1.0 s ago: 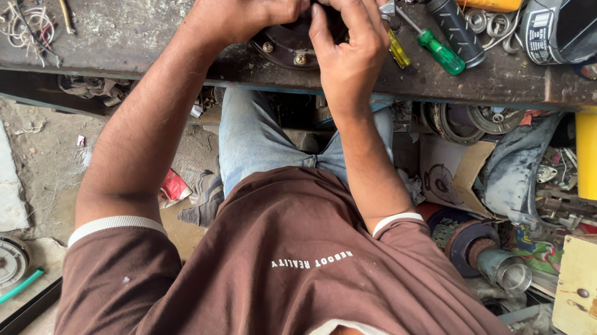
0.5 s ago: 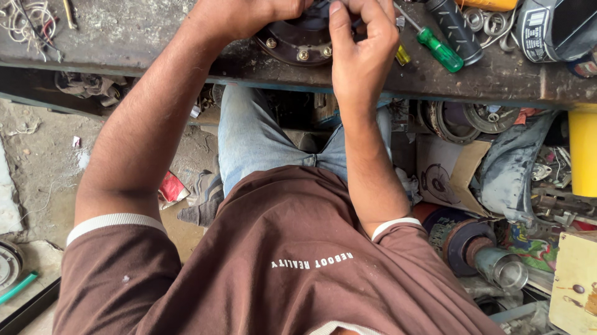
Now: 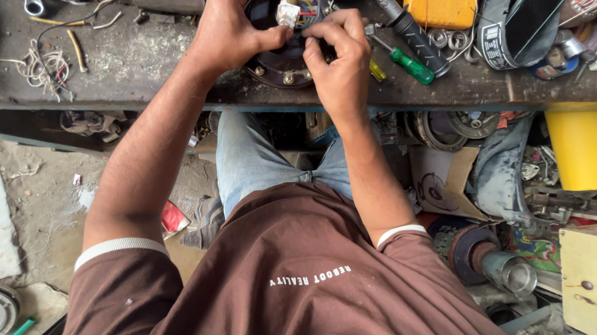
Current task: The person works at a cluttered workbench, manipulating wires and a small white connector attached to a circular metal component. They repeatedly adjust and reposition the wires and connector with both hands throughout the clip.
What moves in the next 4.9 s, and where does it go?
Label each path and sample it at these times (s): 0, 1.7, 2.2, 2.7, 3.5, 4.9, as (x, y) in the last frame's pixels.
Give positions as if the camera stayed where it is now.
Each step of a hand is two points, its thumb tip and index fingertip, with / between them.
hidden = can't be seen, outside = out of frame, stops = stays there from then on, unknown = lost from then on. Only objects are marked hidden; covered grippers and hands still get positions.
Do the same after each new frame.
left hand: (283, 33)/outside (287, 33)/(276, 17) (287, 33)/(282, 22) stops
right hand: (311, 38)/(316, 27) (314, 32)/(305, 26) (312, 25)/(302, 17) (309, 25)/(301, 7) (304, 27)/(315, 31) (306, 25)/(324, 34)

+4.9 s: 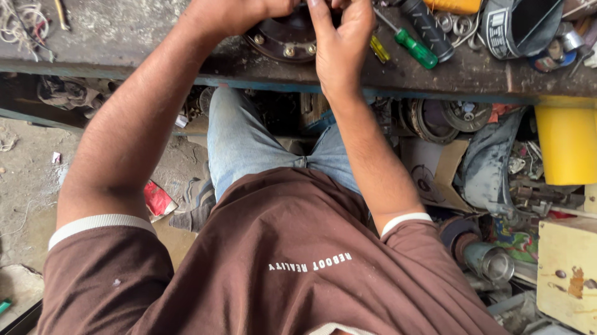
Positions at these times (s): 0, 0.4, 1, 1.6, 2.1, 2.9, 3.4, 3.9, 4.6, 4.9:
round black metal pump assembly with white connector and wires: (287, 22) (285, 25) (285, 19) (283, 19) (284, 18) (287, 21) (287, 22) (301, 11) stops
right hand: outside/(329, 7) (315, 2)/(332, 13) (317, 13)/(328, 11) (301, 3)/outside (305, 2)/(311, 1) outside/(312, 0) outside/(313, 1) (369, 55)/(376, 44) (349, 73)/(351, 71) (344, 73)/(347, 70)

